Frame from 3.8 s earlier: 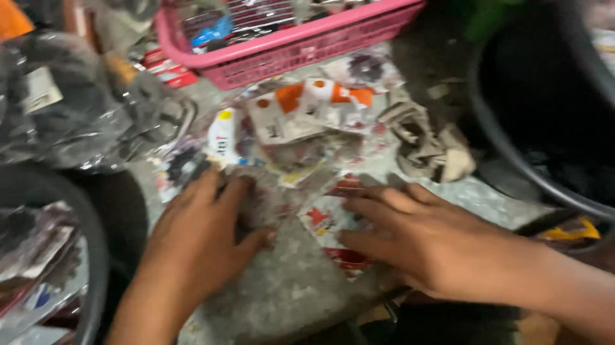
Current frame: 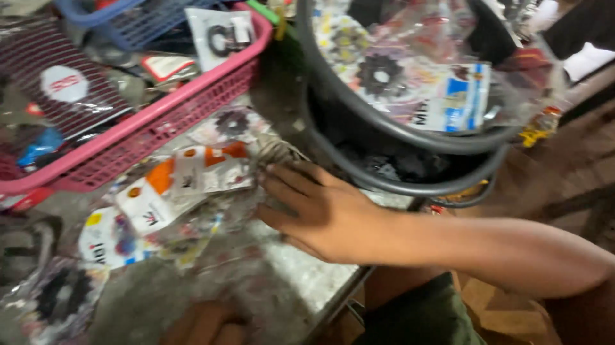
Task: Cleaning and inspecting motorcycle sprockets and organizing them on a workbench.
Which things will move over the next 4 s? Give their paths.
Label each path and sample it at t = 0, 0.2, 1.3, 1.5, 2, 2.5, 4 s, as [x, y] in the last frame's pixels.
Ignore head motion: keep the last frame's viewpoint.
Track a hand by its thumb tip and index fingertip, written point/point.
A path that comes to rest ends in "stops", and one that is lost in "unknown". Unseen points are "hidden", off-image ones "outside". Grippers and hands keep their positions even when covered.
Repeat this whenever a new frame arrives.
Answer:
beige cleaning rag: [279, 155] [260, 171] [234, 288] [235, 261] [232, 220] [257, 215] [308, 234]
clear red-printed sprocket bag: [240, 273] [248, 276] [289, 255] [291, 281] [284, 267] [290, 334] hidden
orange and white KC sprocket packet: [159, 196] [159, 196] [159, 196] [159, 196] [159, 196] [159, 196] [227, 277]
left hand: [240, 329]/[244, 322] [257, 332]/[255, 320] outside/[250, 318] outside/[252, 323] [246, 330]/[242, 320] outside/[213, 344] outside/[249, 323]
right hand: [285, 234]/[262, 205] [288, 216]/[265, 191] [313, 313]/[278, 301] [314, 298]/[311, 287] [285, 280]/[247, 248] [260, 335]/[241, 329] [310, 245]/[288, 196]

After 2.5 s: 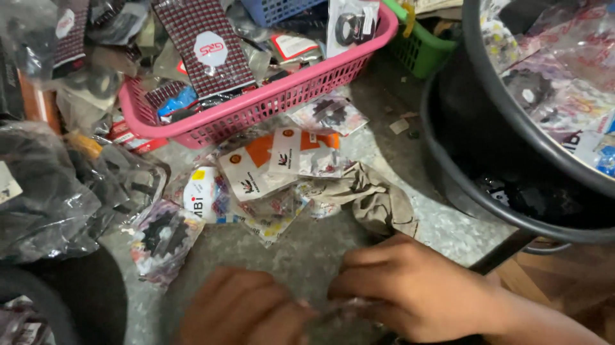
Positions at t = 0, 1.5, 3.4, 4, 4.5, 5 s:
beige cleaning rag: [373, 199] [406, 235] [369, 213] [371, 194] [377, 200] [367, 281]
clear red-printed sprocket bag: [341, 321] hidden [483, 85] stops
orange and white KC sprocket packet: [255, 171] [311, 249] [301, 270] [324, 266] [349, 262] [368, 246]
left hand: [315, 326]/[304, 305] outside/[338, 298] [294, 295]/[303, 291] unknown
right hand: [355, 313]/[336, 301] [403, 244]/[395, 189] [359, 252]/[350, 235] [359, 224]/[345, 203] [370, 260]/[345, 216] [376, 259]/[367, 243]

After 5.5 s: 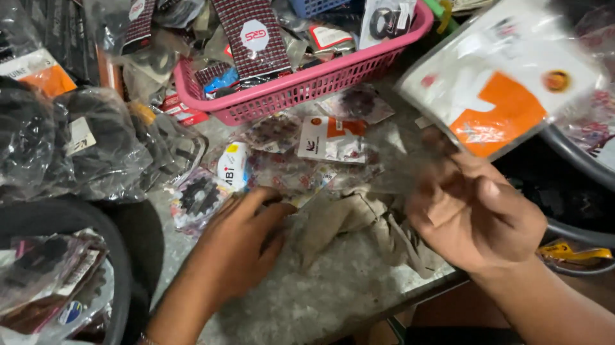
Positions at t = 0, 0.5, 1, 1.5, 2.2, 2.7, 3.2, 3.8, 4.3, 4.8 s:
orange and white KC sprocket packet: [504, 81] [557, 120] [345, 222] [321, 186] [348, 165] [347, 172] [340, 180] [337, 184] [329, 191] [321, 182]
left hand: [280, 234]/[291, 209] [316, 200]/[328, 178] [262, 184]/[319, 137] [279, 163]/[288, 124] [302, 171]/[316, 149] [313, 192]/[313, 153] [330, 207]/[332, 175] [331, 209]/[328, 170] [325, 212]/[329, 162] [308, 201]/[308, 168]
right hand: [485, 184]/[424, 124] [484, 144]/[430, 144] [371, 193]/[359, 143] [368, 159]/[347, 109] [392, 135]/[405, 125] [384, 127]/[395, 131] [373, 170]/[360, 149] [386, 169]/[371, 158] [367, 157]/[363, 159] [375, 168]/[383, 115]

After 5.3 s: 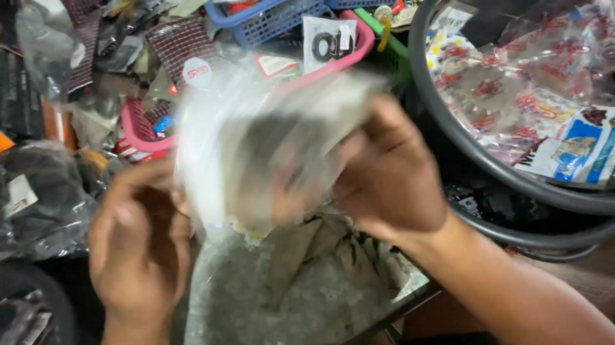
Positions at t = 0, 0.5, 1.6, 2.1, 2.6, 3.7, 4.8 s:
beige cleaning rag: [327, 249] [327, 249] hidden [359, 231] [321, 260] [308, 225] [342, 228]
orange and white KC sprocket packet: [283, 169] [290, 171] hidden hidden [282, 296] [320, 286] [318, 293]
left hand: [149, 208]/[186, 171] [264, 200]/[269, 167] unknown
right hand: [340, 157]/[327, 133] [332, 174]/[325, 148] unknown

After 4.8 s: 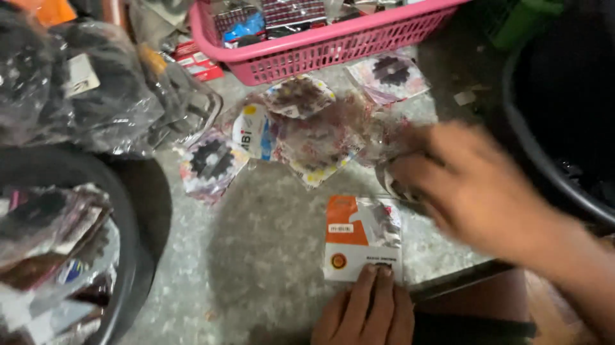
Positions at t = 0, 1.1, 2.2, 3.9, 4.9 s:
beige cleaning rag: [402, 177] [434, 198] stops
orange and white KC sprocket packet: [363, 238] [559, 4] [476, 57] [604, 121] [444, 130]
left hand: [399, 284]/[400, 283] [404, 306]/[403, 298] [411, 310]/[409, 305] [315, 176]/[320, 162] [289, 135]/[301, 123]
right hand: [426, 186]/[406, 169] [524, 117]/[540, 34] [399, 94]/[410, 79] [465, 113]/[452, 73] [439, 172]/[410, 133]

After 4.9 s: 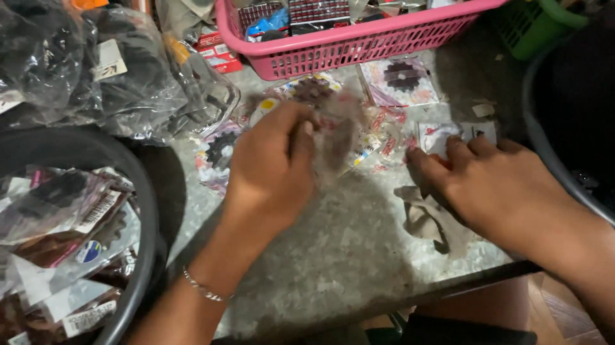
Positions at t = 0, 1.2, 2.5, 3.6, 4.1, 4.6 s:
beige cleaning rag: [434, 220] [421, 216] [444, 151] [390, 226] [357, 213] [371, 287]
orange and white KC sprocket packet: [457, 142] hidden hidden hidden hidden outside
clear red-printed sprocket bag: [332, 134] [328, 156] [350, 172] [404, 258] [403, 230] [393, 205]
left hand: [307, 138]/[319, 127] [313, 169]/[312, 133] [348, 192]/[367, 157] [389, 313]/[375, 299] [356, 253]/[371, 231] [314, 275]/[381, 228]
right hand: [450, 183]/[424, 143] [443, 229]/[425, 192] [465, 173]/[468, 133] [421, 243]/[390, 185] [418, 215]/[410, 181] [432, 191]/[442, 181]

